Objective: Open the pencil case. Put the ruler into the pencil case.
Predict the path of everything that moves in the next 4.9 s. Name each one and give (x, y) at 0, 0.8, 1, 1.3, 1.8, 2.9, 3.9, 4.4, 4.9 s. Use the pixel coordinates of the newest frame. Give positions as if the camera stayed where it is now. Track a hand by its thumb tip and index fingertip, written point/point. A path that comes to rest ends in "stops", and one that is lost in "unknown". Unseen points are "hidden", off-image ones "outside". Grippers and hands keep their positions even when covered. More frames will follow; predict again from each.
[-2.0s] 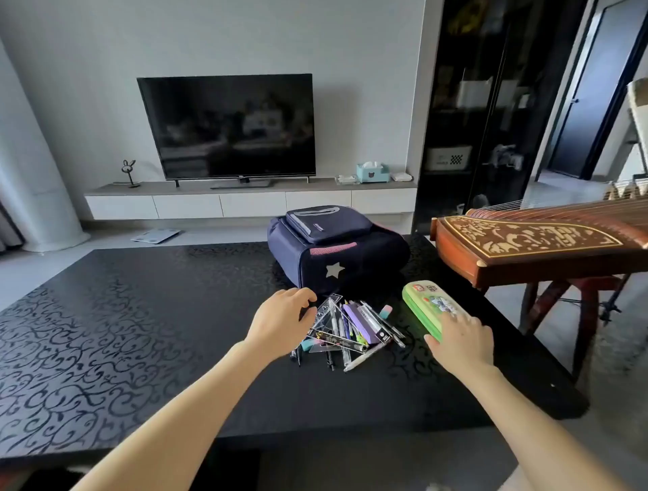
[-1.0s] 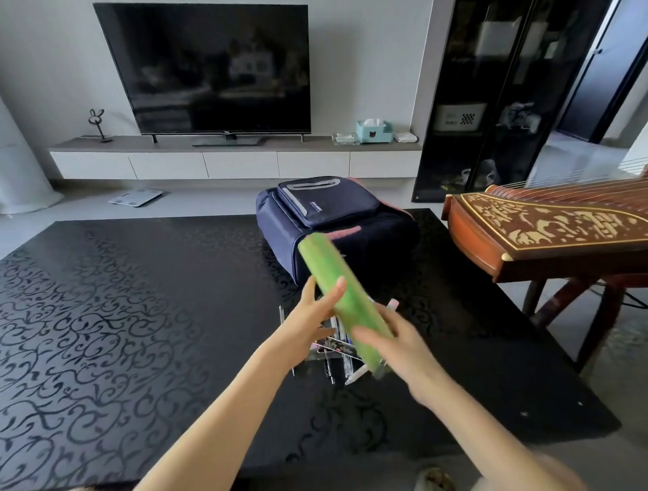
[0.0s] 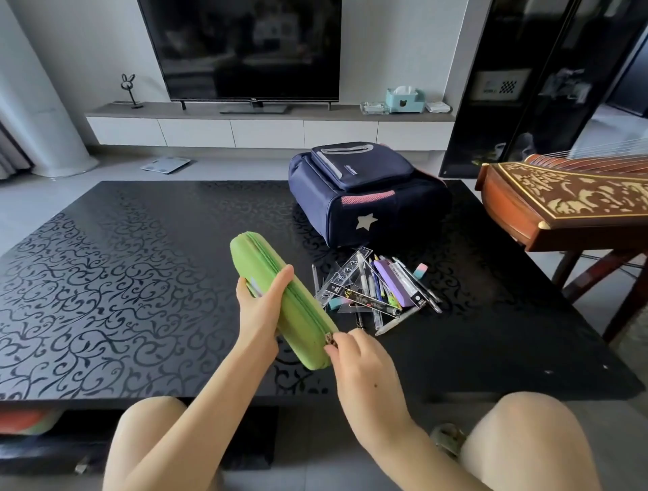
green pencil case: (285, 300) (316, 350) (320, 356) (281, 310) (266, 353) (260, 337) (261, 331) (254, 334) (255, 334)
clear plastic rulers: (343, 276) (343, 276) (343, 276) (343, 276) (343, 276) (343, 276) (339, 270) (309, 335) (255, 359)
left hand: (294, 268)/(263, 268) (326, 381)/(338, 303) (323, 388)/(356, 322) (300, 308)/(287, 288) (245, 377)/(226, 328) (219, 304)/(222, 288) (248, 385)/(250, 365) (227, 311)/(225, 318) (228, 313)/(227, 315)
right hand: (332, 342)/(335, 351) (387, 266)/(391, 290) (365, 321)/(368, 324) (285, 344)/(300, 313) (315, 387)/(285, 335) (352, 293)/(349, 271) (348, 270)/(345, 270) (305, 334)/(308, 337) (296, 342)/(300, 344)

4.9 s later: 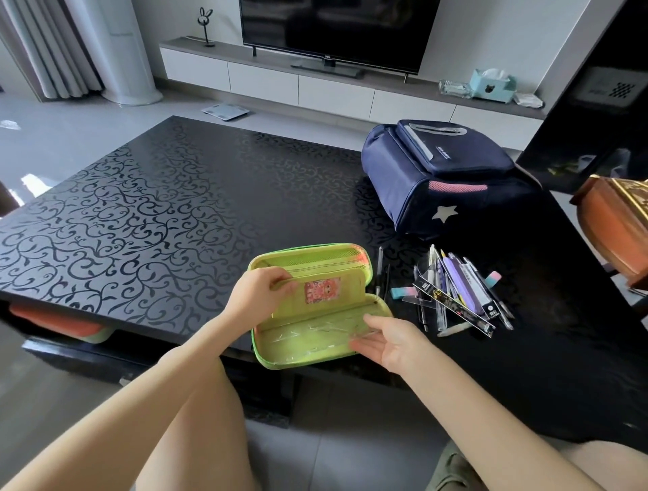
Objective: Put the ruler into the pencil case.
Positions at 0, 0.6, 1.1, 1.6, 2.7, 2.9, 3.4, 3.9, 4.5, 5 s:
clear plastic protractor: hidden hidden hidden (427, 264) (418, 261) (416, 263) (320, 329) hidden hidden hidden
left hand: (296, 279)/(293, 280) (298, 283)/(296, 282) (303, 281)/(302, 279) (304, 279)/(304, 281) (303, 279)/(301, 278) (304, 280)/(303, 279) (306, 285)/(307, 285) (315, 353)/(316, 341) (261, 285)/(259, 258) (247, 285)/(252, 253)
right hand: (358, 324)/(360, 327) (354, 321)/(358, 325) (408, 305)/(427, 298) (453, 285)/(444, 299) (419, 272)/(426, 271) (431, 272)/(426, 276) (342, 329)/(338, 327) (451, 316)/(448, 312) (271, 280)/(283, 278) (332, 278)/(331, 281)

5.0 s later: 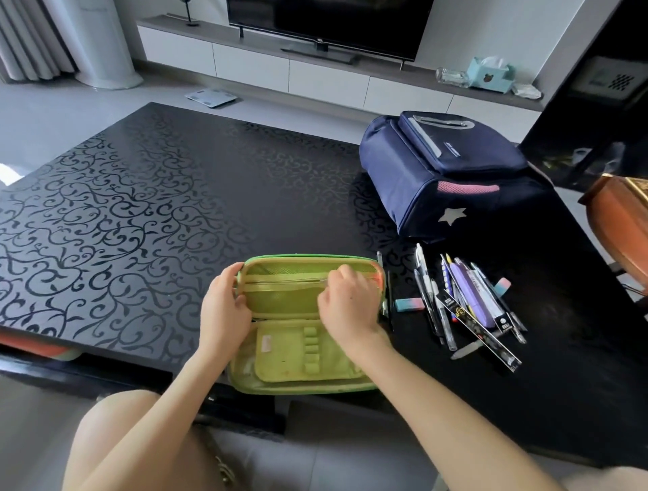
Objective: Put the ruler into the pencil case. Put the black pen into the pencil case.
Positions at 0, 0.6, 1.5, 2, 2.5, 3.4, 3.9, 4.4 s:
green pencil case: (307, 322) (316, 323) (310, 324) (311, 324) (321, 334) stops
black and gold pencil lead box: (479, 330) (484, 314) (400, 328) (324, 341) stops
slim black pen: (390, 300) (390, 300) (390, 300) (390, 300) (430, 293) (307, 345) (318, 346) (318, 346)
thick black click pen: (428, 306) (428, 306) (428, 306) (428, 306) (428, 306) (428, 306) (427, 293) (349, 305)
left hand: (236, 300)/(242, 263) (282, 296)/(283, 292) (285, 287)/(287, 288) (288, 283)/(282, 289) (302, 289)/(298, 290) (290, 347)/(292, 343) (293, 313)/(299, 307) (350, 308)/(358, 304)
right hand: (332, 291)/(332, 294) (478, 328)/(484, 320) (296, 271)/(290, 274) (392, 310)/(405, 335) (419, 316)/(418, 319) (359, 356)/(356, 339) (439, 317)/(449, 324) (369, 341)/(363, 368)

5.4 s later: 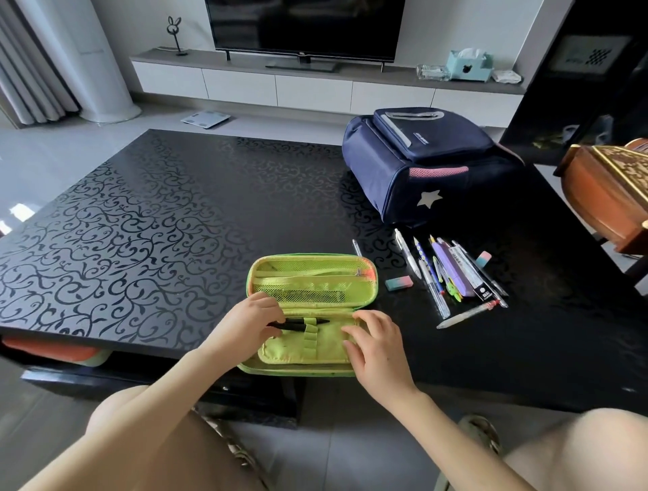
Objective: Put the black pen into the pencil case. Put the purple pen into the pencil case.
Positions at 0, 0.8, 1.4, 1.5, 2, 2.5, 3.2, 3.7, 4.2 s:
thick black click pen: (287, 326) (296, 328) stops
purple pen box: (452, 269) (452, 269) (452, 269) (452, 269) (448, 263) (404, 247) hidden hidden hidden
white and black pencil lead box: (472, 274) (472, 274) (472, 274) (472, 274) (472, 274) (472, 274) (472, 274) (461, 259) (462, 256)
left hand: (282, 339)/(282, 327) (282, 337)/(288, 327) (289, 336)/(293, 326) (290, 337)/(293, 327) (315, 294)/(317, 289) (290, 277)/(293, 277) (293, 277)/(292, 285) (316, 271)/(315, 274) (302, 268)/(302, 272)
right hand: (348, 338)/(345, 333) (350, 343)/(345, 330) (349, 344)/(342, 330) (355, 340)/(347, 328) (459, 274)/(469, 280) (421, 257)/(421, 258) (338, 271)/(329, 277) (461, 275)/(471, 281) (461, 282)/(464, 285)

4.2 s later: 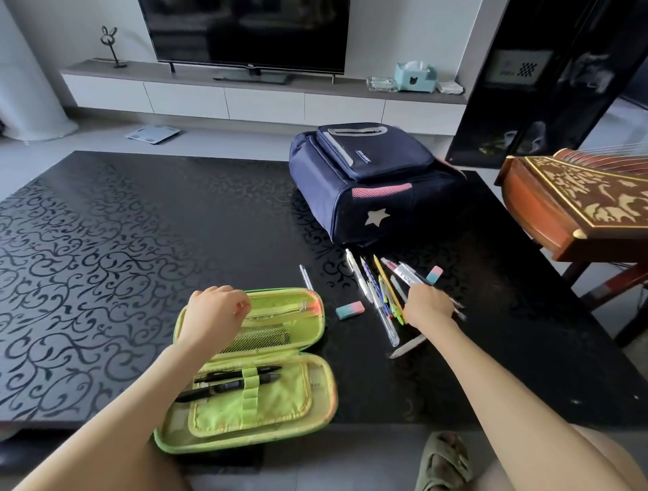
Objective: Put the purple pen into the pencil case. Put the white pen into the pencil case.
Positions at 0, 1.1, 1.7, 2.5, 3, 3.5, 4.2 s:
white and black pencil lead box: (410, 277) (229, 318) hidden hidden hidden hidden hidden
white and black pencil lead box: hidden (415, 291) (414, 296) (288, 307) (268, 307) (244, 309) (261, 308)
yellow-green pen: (392, 305) (392, 305) (392, 305) (392, 305) (392, 305) (392, 305) (389, 290)
left hand: (243, 304)/(244, 309) (232, 298)/(229, 305) (281, 323)/(288, 314) (226, 314)/(224, 314) (225, 313)/(230, 309) (233, 302)/(231, 302) (259, 300)/(244, 296)
right hand: (413, 303)/(416, 305) (258, 313)/(264, 322) (424, 308)/(432, 306) (319, 302)/(311, 299) (301, 298)/(291, 295) (263, 314)/(256, 313) (401, 304)/(408, 316)

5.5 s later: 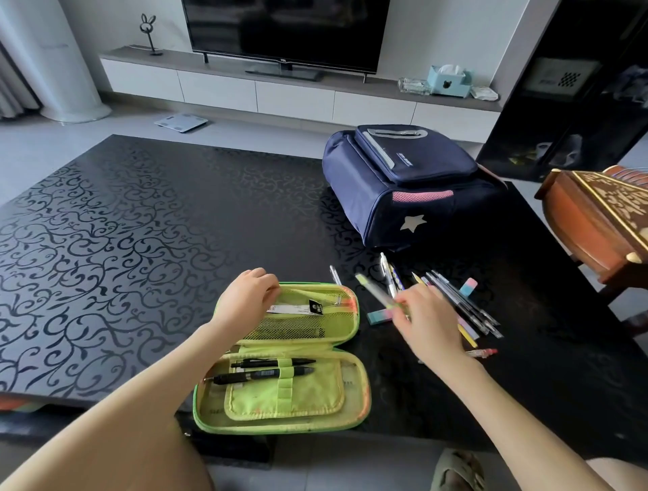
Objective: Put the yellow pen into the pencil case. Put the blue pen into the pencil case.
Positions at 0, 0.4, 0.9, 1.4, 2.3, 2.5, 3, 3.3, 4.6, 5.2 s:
green pencil case: (283, 354) (287, 351) (287, 351) (288, 350) (290, 358) (294, 364) (299, 362) (299, 363) (292, 372) (291, 368)
yellow-green pen: (378, 293) (297, 297) (294, 299) (296, 300) (300, 301) (314, 311) (335, 316) hidden hidden hidden
left hand: (277, 287)/(274, 292) (275, 288)/(272, 296) (273, 286)/(273, 291) (275, 288)/(275, 292) (309, 304)/(290, 290) (311, 305)/(297, 292) (341, 317)/(326, 296) (332, 314)/(327, 297) (322, 324)/(317, 323) (337, 355)/(349, 336)
right hand: (396, 304)/(396, 303) (321, 314)/(323, 309) (301, 317)/(316, 315) (335, 317)/(325, 320) (326, 335)/(317, 332) (341, 339)/(333, 333) (360, 346)/(340, 344) (418, 289)/(422, 286) (365, 318)/(366, 322) (372, 317)/(365, 306)

